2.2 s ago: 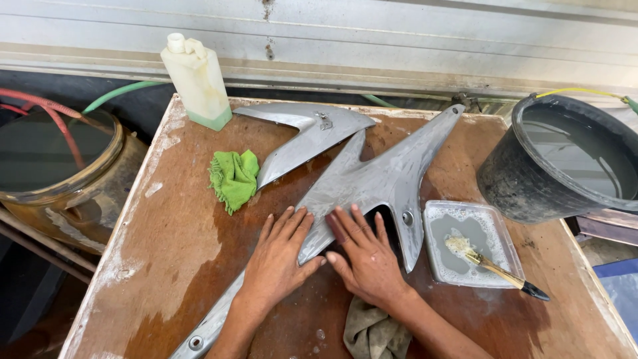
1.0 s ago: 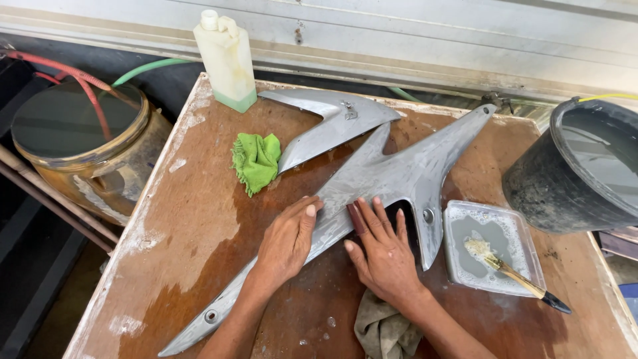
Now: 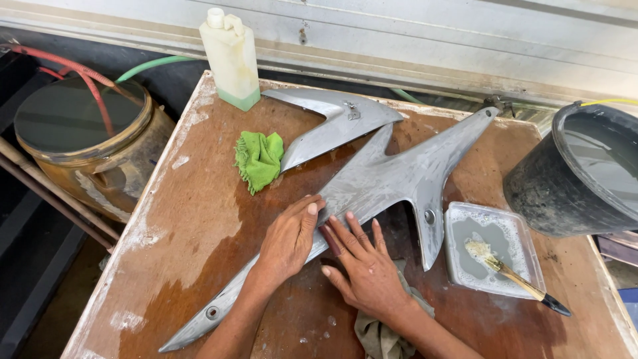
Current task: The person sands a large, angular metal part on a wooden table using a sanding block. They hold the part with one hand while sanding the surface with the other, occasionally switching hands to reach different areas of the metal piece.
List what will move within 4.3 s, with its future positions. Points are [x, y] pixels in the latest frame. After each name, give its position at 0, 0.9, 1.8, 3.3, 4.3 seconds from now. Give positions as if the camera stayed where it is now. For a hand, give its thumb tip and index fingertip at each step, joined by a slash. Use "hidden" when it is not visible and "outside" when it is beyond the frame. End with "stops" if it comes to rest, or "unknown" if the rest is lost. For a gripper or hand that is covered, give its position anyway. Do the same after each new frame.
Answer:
left hand: [313, 206]/[322, 209] [312, 207]/[322, 208] [311, 206]/[323, 207] [296, 217]/[296, 209] [294, 224]/[298, 212]

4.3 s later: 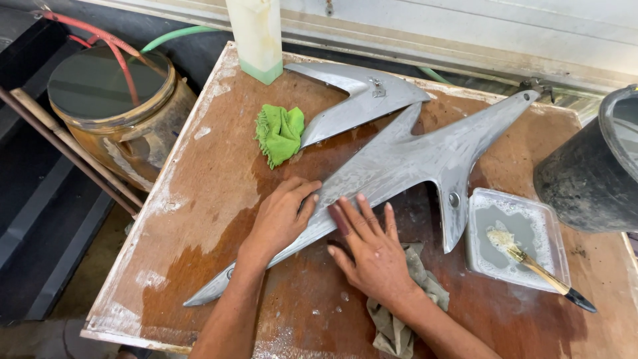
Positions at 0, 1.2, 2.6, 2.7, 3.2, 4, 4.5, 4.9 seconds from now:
dark red sanding pad: [338, 218] [377, 192] [401, 184] [413, 181] [379, 199] [358, 211] [357, 201] [342, 211]
left hand: [312, 199]/[317, 188] [331, 213]/[335, 197] [343, 240]/[336, 195] [340, 238]/[337, 195] [334, 233]/[334, 192] [331, 232]/[332, 193] [322, 236]/[307, 198] [313, 240]/[297, 208]
right hand: [331, 249]/[338, 205] [368, 217]/[374, 182] [389, 206]/[401, 173] [399, 202]/[413, 169] [370, 226]/[377, 189] [349, 241]/[353, 201] [350, 228]/[359, 190] [335, 239]/[340, 199]

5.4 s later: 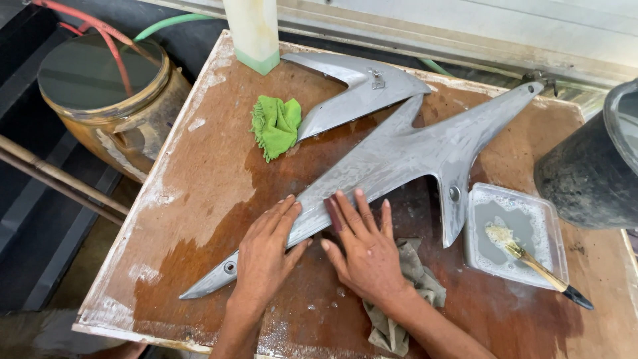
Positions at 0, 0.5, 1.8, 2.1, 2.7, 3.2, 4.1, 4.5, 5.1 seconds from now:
dark red sanding pad: [333, 213] [316, 223] [323, 218] [328, 215] [302, 230] [311, 222] [287, 243] [288, 241] [295, 233]
left hand: [305, 245]/[296, 204] [304, 243]/[296, 203] [305, 242]/[296, 203] [292, 239]/[290, 199] [268, 225]/[288, 204] [265, 225]/[286, 203] [262, 226]/[282, 207] stops
right hand: [325, 242]/[332, 201] [315, 254]/[317, 212] [315, 248]/[322, 206] [322, 244]/[323, 206] [302, 262]/[302, 217] [306, 254]/[311, 212] [289, 275]/[284, 231] [288, 271]/[285, 229] [294, 263]/[293, 220]

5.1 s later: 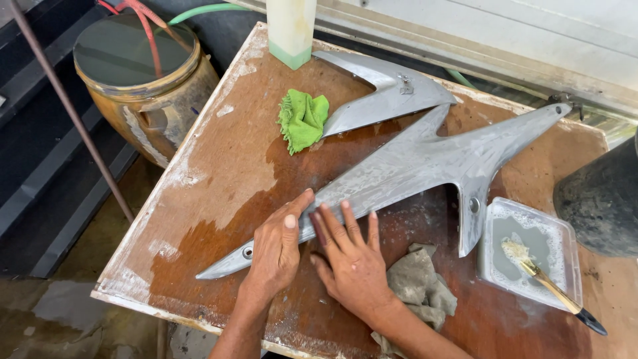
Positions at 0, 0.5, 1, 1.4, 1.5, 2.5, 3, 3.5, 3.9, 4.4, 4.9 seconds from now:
dark red sanding pad: [318, 226] [313, 230] [338, 214] [318, 227] [313, 231] [347, 213] [364, 204] [397, 189] [431, 187] [504, 226] [512, 227]
left hand: [292, 215]/[308, 198] [291, 215]/[308, 201] [294, 215]/[309, 200] [293, 215]/[309, 198] [293, 214]/[309, 199] [311, 222]/[319, 204] [335, 231]/[344, 206] [369, 214]/[364, 181] [376, 213]/[372, 181] [516, 276]/[520, 244] [513, 270]/[502, 243]
right hand: [313, 256]/[318, 213] [312, 261]/[314, 218] [330, 248]/[339, 203] [315, 257]/[321, 213] [312, 262]/[313, 217] [340, 244]/[349, 205] [367, 238]/[369, 193] [391, 222]/[403, 179] [419, 217]/[435, 181] [498, 257]/[503, 228] [510, 249]/[510, 243]

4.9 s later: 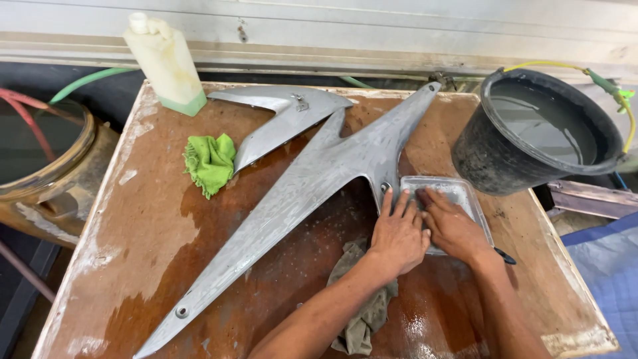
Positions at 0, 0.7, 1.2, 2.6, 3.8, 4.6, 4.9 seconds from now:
dark red sanding pad: [422, 196] [325, 175] [319, 185] [302, 204] [292, 215] [283, 223] [283, 223]
left hand: [427, 234]/[416, 214] [330, 211]/[316, 181] [319, 216]/[310, 184] [257, 216]/[259, 198] [254, 215]/[249, 200] [247, 215]/[246, 197] [247, 214]/[247, 197]
right hand: [424, 216]/[425, 210] [331, 190]/[343, 196] [319, 204]/[320, 198] [297, 230]/[296, 194] [289, 243]/[288, 204] [279, 250]/[277, 211] [282, 252]/[277, 212]

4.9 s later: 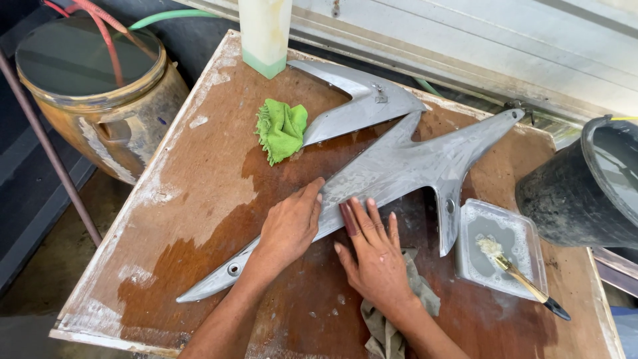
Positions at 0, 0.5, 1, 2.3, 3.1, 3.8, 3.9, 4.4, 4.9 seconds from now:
dark red sanding pad: [348, 218] [335, 228] [343, 221] [337, 221] [346, 213] [343, 203] [350, 198] [352, 195] [346, 196]
left hand: [317, 200]/[318, 183] [317, 200]/[317, 184] [317, 201]/[318, 184] [315, 186]/[318, 188] [320, 197]/[318, 189] [314, 202]/[316, 191] stops
right hand: [338, 247]/[346, 206] [331, 257]/[333, 219] [337, 248]/[344, 208] [329, 252]/[337, 209] [339, 245]/[345, 201] [341, 226]/[339, 200] [347, 218]/[346, 197] [348, 214]/[348, 195] [345, 213]/[342, 196]

